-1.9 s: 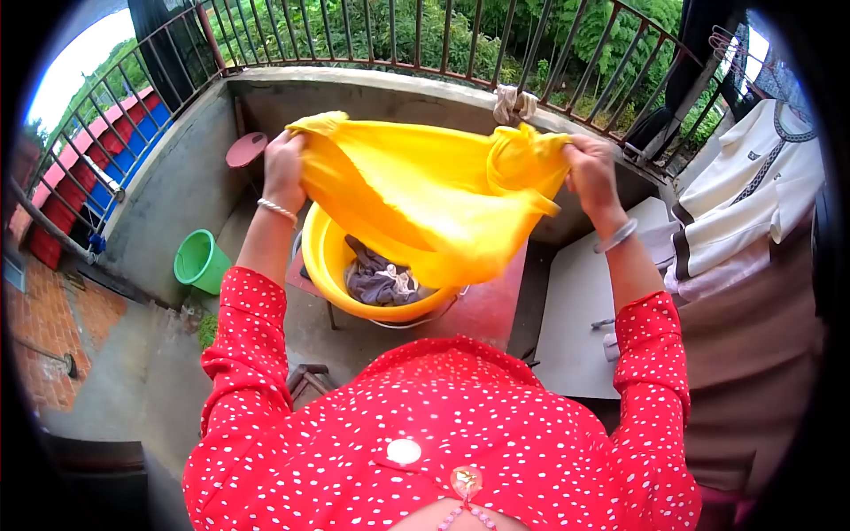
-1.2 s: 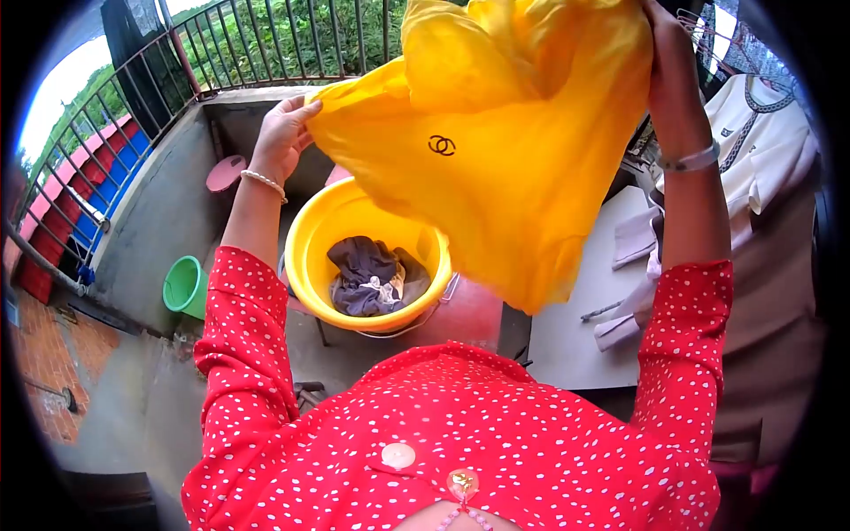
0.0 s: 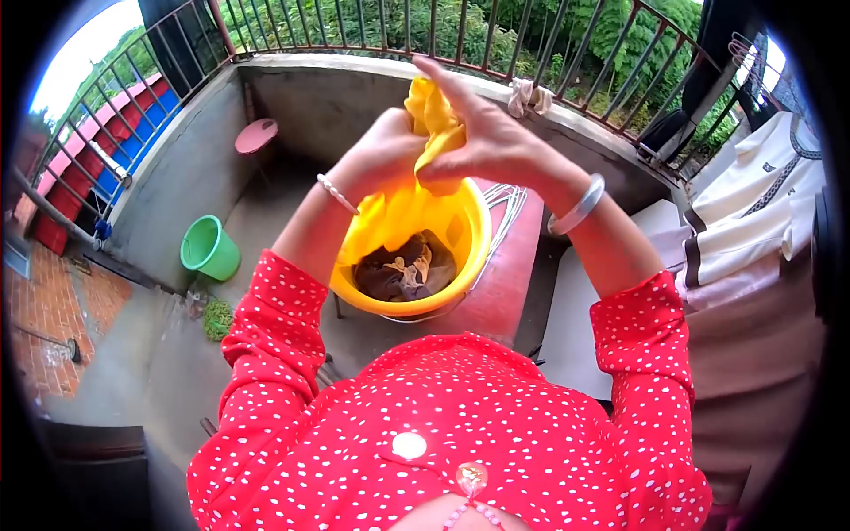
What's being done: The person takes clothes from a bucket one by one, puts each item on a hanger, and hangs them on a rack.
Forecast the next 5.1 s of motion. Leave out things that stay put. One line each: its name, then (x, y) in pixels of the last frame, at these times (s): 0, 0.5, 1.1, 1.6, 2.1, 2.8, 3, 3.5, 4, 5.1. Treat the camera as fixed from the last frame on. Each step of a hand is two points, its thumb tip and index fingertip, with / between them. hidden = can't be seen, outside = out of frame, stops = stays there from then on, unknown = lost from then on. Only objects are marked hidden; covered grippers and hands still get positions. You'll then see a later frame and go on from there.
yellow T-shirt: (412, 186) (414, 216) (436, 252) (436, 224) (388, 113) (392, 128) (403, 235) (405, 223) (422, 262) (443, 267)
left hand: (456, 147)/(456, 139) (393, 189)/(396, 184) (428, 256)/(430, 232) (373, 245)/(377, 227) (199, 8)/(207, 2) outside (336, 191)/(331, 189) (318, 207)/(319, 198) (324, 260)/(322, 259) (346, 304)/(349, 294)
right hand: (428, 165)/(415, 65) (546, 168)/(536, 163) (425, 199)/(422, 195) (490, 130)/(483, 133) outside outside (495, 187)/(495, 189) (503, 158)/(492, 159) (492, 300)/(482, 293) (493, 264)/(499, 271)

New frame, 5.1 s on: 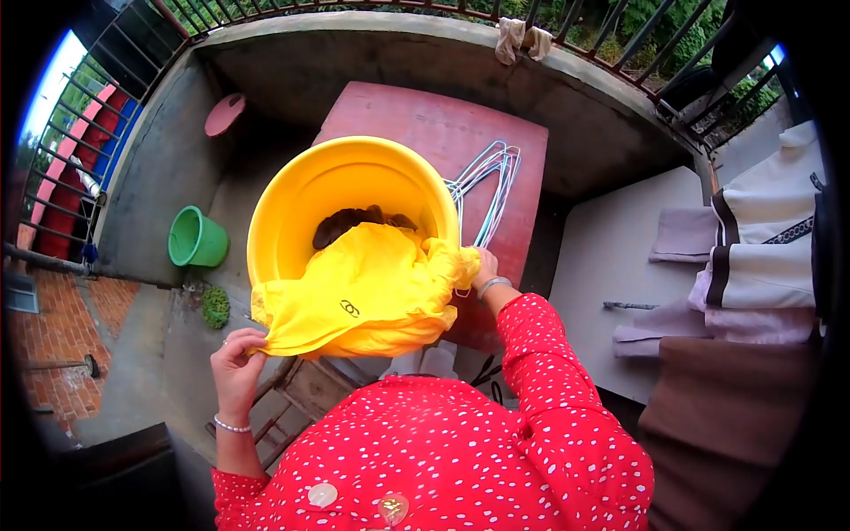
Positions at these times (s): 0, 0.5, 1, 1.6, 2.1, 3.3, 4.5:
yellow T-shirt: (365, 295) (367, 296) (372, 295) (367, 290) (369, 286) (343, 326) (333, 318)
pink wire hanger: hidden hidden (475, 252) (472, 244) (510, 202) (534, 188) (314, 270)
left hand: (261, 351)/(261, 343) (264, 347)/(263, 338) (254, 351)/(253, 344) (255, 354)/(252, 349) (261, 340)/(261, 335) (273, 305)/(261, 297) (267, 336)/(262, 331)
right hand: (456, 255)/(464, 261) (467, 253)/(470, 253) (468, 254)/(468, 252) (449, 219)/(452, 221) (472, 200)/(476, 199) (667, 225)/(636, 216) (397, 196)/(328, 206)

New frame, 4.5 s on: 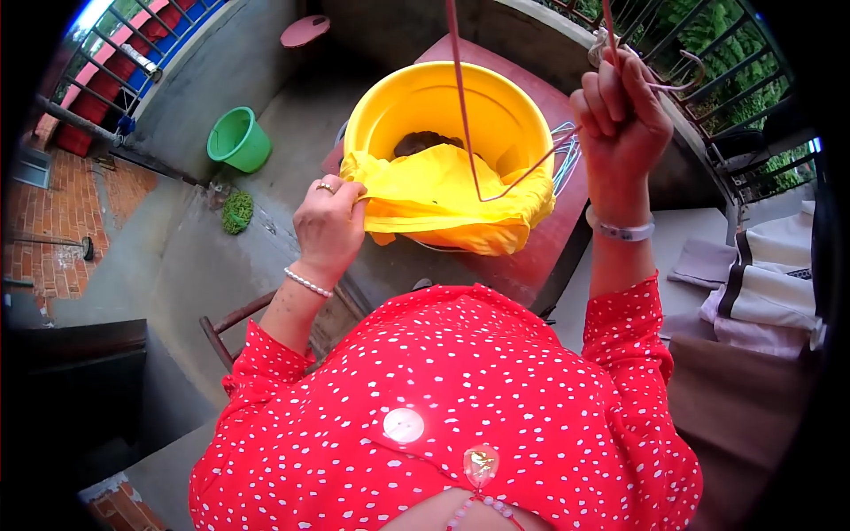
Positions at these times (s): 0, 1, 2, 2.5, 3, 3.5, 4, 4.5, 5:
yellow T-shirt: (445, 196) (469, 163) (660, 144) (732, 266) (679, 360) (699, 408) (735, 425) hidden hidden
pink wire hanger: (545, 93) (557, 136) (755, 67) hidden hidden hidden hidden hidden hidden
left hand: (360, 200)/(359, 191) (366, 64)/(378, 68) unknown
right hand: (639, 65)/(610, 47) (594, 143)/(582, 137) unknown

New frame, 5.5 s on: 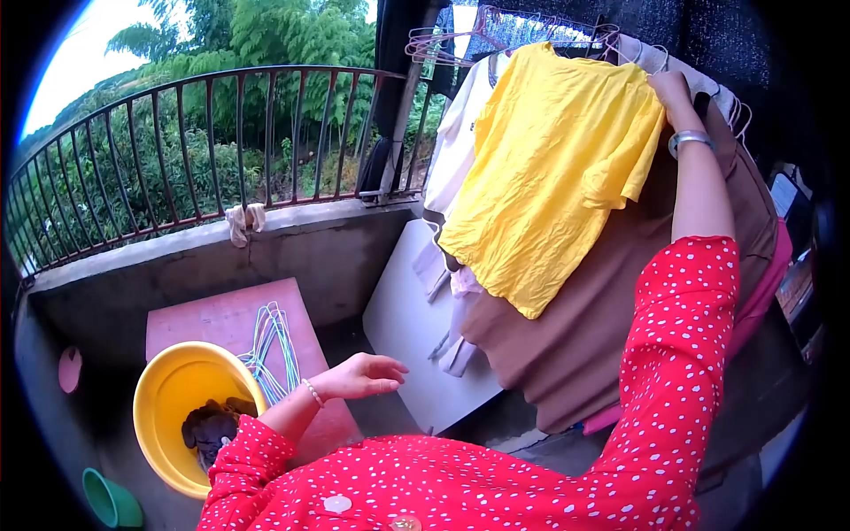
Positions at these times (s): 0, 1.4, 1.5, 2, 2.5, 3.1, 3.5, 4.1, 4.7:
yellow T-shirt: (551, 173) (639, 213) (634, 215) (561, 269) stops
pink wire hanger: (598, 56) (657, 74) (659, 77) (627, 93) hidden hidden hidden hidden hidden
navy underwear: (209, 431) (209, 431) (209, 431) (209, 431) (209, 431) (210, 429) (177, 380) (187, 405) (189, 391)
left hand: (398, 386)/(408, 371) (384, 403)/(399, 391) (380, 404)/(394, 391) (370, 413)/(381, 401) (292, 443)/(299, 428) (232, 456)/(232, 429) (162, 372)/(167, 363) (132, 398)/(140, 389) (130, 375)/(146, 375)
right hand: (646, 70)/(654, 76) (732, 69)/(739, 66) (730, 80)/(737, 80) (494, 289)/(480, 273) (351, 371)/(349, 372) (324, 390)/(315, 391) (292, 385)/(283, 384) (224, 349)/(216, 353) (237, 297)/(236, 299)

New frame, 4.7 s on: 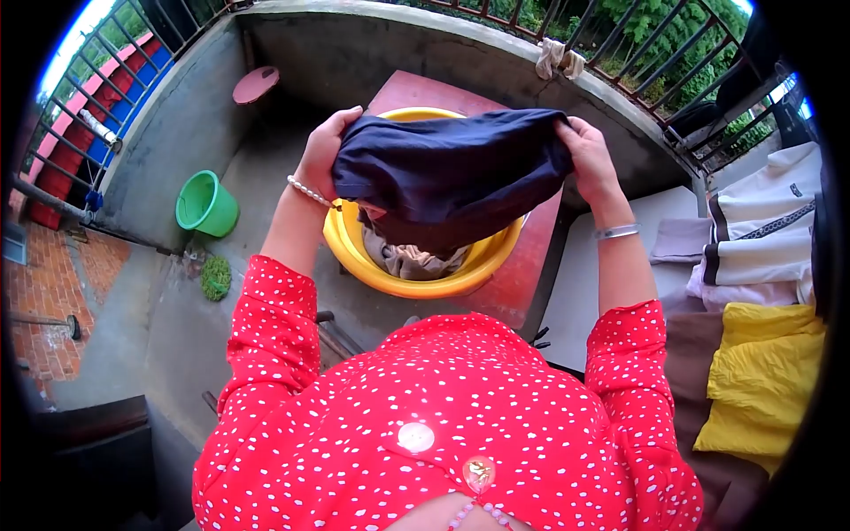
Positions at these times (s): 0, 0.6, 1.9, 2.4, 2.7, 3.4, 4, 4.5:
navy underwear: (449, 173) (449, 205) (508, 174) (436, 190) (433, 238) (429, 235) (435, 244) (435, 243)
bunch of pale wire hangers: (520, 186) (520, 186) (520, 186) (520, 186) (520, 186) (509, 188) (515, 194) (512, 216)
left hand: (359, 110)/(385, 120) (417, 162)/(416, 154) (407, 183)/(419, 170) (341, 164)/(349, 156) (380, 255)/(377, 249) (388, 258)/(390, 249) stops
right hand: (554, 121)/(546, 121) (493, 156)/(488, 161) (577, 117)/(575, 112) (524, 167)/(524, 164) (525, 200)/(522, 199) (487, 230)/(494, 233) (509, 239)/(506, 240) (496, 274)/(495, 275)

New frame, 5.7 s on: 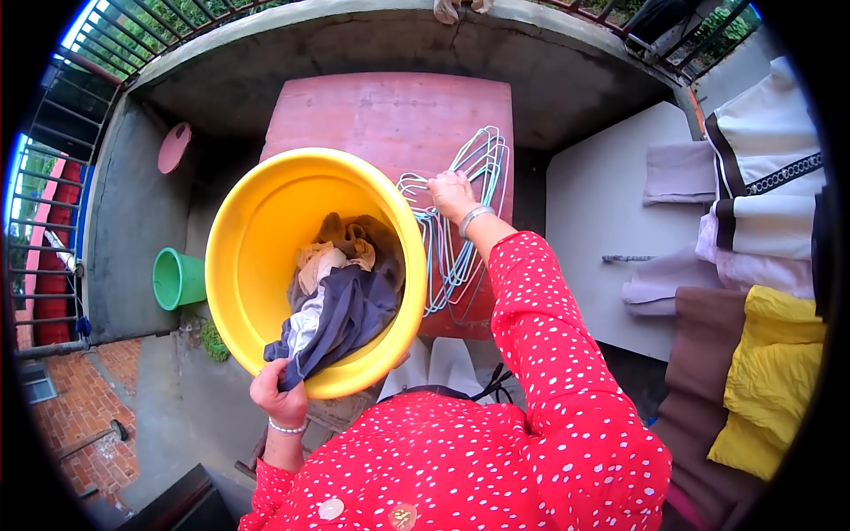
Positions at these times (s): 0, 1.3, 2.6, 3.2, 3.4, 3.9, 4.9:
navy underwear: (332, 319) (336, 317) (340, 318) (341, 314) (341, 317) (323, 329) (296, 394)
blue wire hanger: (458, 259) (516, 235) (533, 219) (532, 222) (525, 265) (582, 277) (427, 289)
bunch of pale wire hangers: (462, 212) (476, 210) (441, 229) (450, 238) stops
left hand: (290, 366)/(287, 363) (289, 365)/(287, 361) (289, 364)/(289, 361) (290, 364)/(288, 360) (289, 365)/(287, 360) (292, 370)/(289, 354) (251, 350)/(276, 357)
right hand: (436, 191)/(433, 191) (518, 213)/(523, 220) (467, 255)/(464, 239) (481, 232)/(478, 231) (485, 237)/(482, 234) (559, 234)/(550, 224) (529, 266)/(545, 210)

